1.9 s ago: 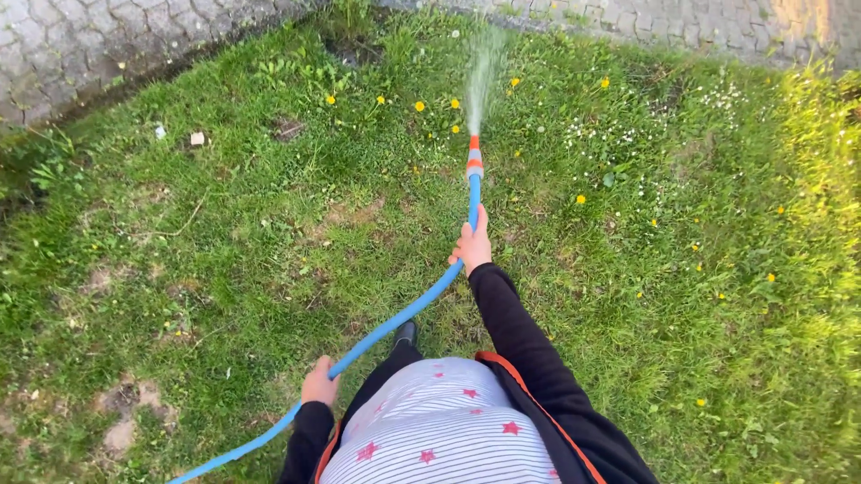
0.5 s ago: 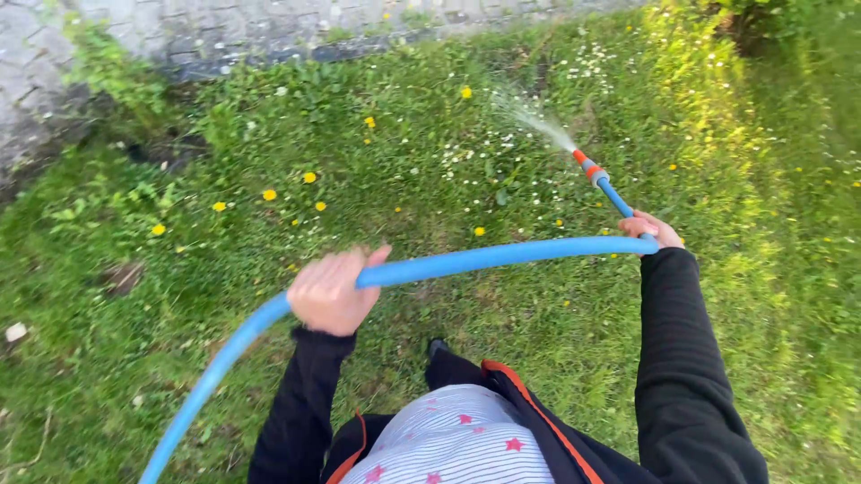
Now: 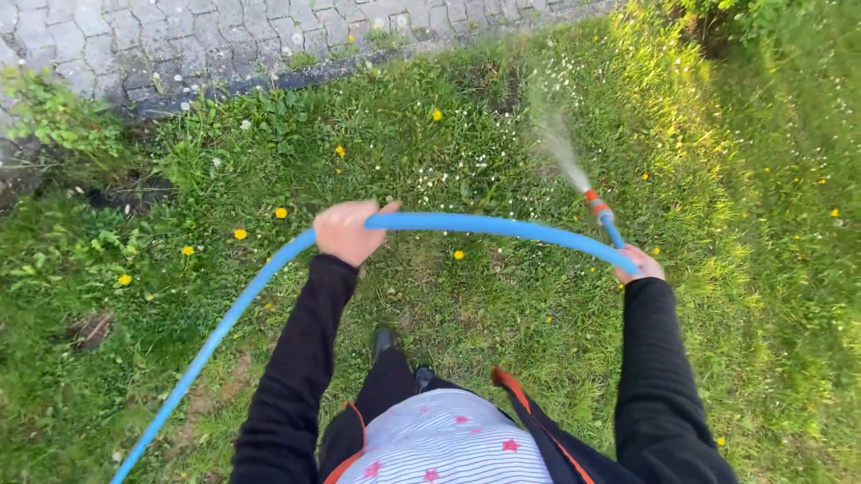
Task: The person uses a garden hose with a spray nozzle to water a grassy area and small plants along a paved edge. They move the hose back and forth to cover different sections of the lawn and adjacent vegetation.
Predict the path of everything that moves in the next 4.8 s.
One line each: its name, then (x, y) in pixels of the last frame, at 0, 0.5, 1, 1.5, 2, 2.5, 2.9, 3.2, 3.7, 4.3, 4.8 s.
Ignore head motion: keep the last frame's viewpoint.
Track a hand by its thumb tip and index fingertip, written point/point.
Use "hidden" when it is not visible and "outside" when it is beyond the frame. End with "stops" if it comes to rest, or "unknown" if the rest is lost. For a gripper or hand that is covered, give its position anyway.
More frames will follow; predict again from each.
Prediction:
blue garden hose with orange spray nozzle: (444, 222) (417, 267) (473, 268) (474, 257) (468, 262) (465, 264) stops
left hand: (396, 208)/(368, 227) (344, 291)/(332, 300) (475, 284)/(459, 283) (482, 266)/(467, 268) (480, 271)/(462, 277) (472, 271)/(458, 279) stops
right hand: (634, 250)/(632, 250) (542, 199)/(552, 189) (506, 201)/(518, 188) (492, 215)/(502, 202) (481, 221)/(488, 207) (480, 225)/(489, 214) (480, 223)/(491, 210) (481, 223)/(491, 210) (479, 224)/(491, 210) stops

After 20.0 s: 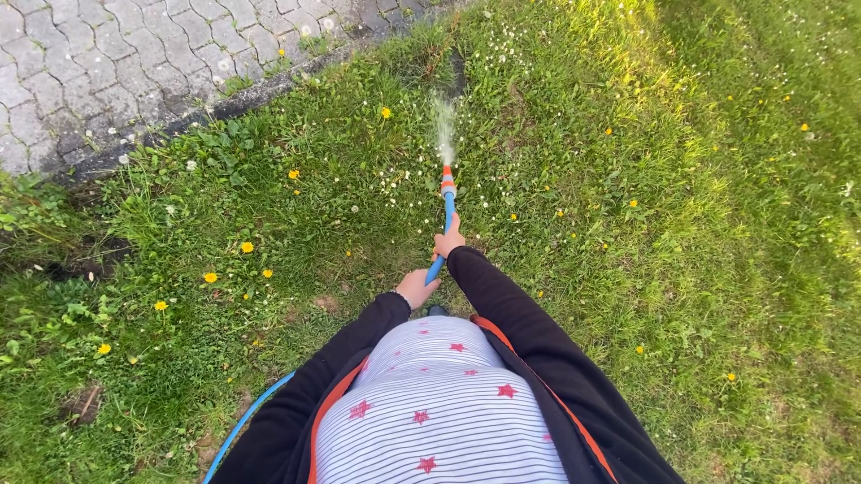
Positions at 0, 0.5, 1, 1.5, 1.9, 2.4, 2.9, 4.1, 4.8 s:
left hand: (441, 279)/(431, 288) (442, 282)/(431, 289) (441, 280)/(431, 289) (441, 281)/(431, 289) (442, 280)/(432, 290) (442, 280)/(431, 289) (443, 281)/(433, 289) (443, 289)/(434, 297) (453, 291)/(444, 301)

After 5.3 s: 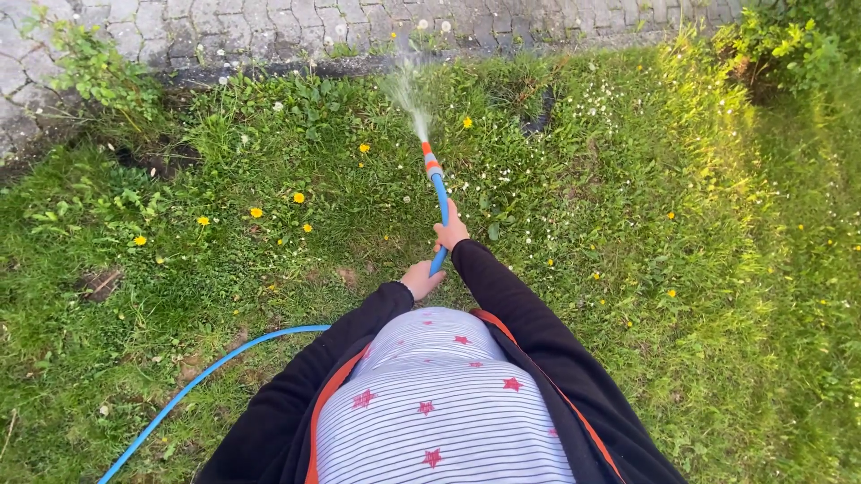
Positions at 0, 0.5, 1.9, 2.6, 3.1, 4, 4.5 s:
blue garden hose with orange spray nozzle: (439, 259) (437, 260) (443, 249) (463, 245) stops
left hand: (445, 270)/(435, 278) (446, 272)/(436, 281) (447, 260)/(437, 268) (467, 256)/(455, 263) stops
right hand: (438, 226)/(451, 199) (433, 227)/(443, 198) (449, 216)/(467, 193) (474, 212)/(498, 194) (479, 205)/(499, 202) (495, 186)/(479, 209) (493, 189)/(483, 212)

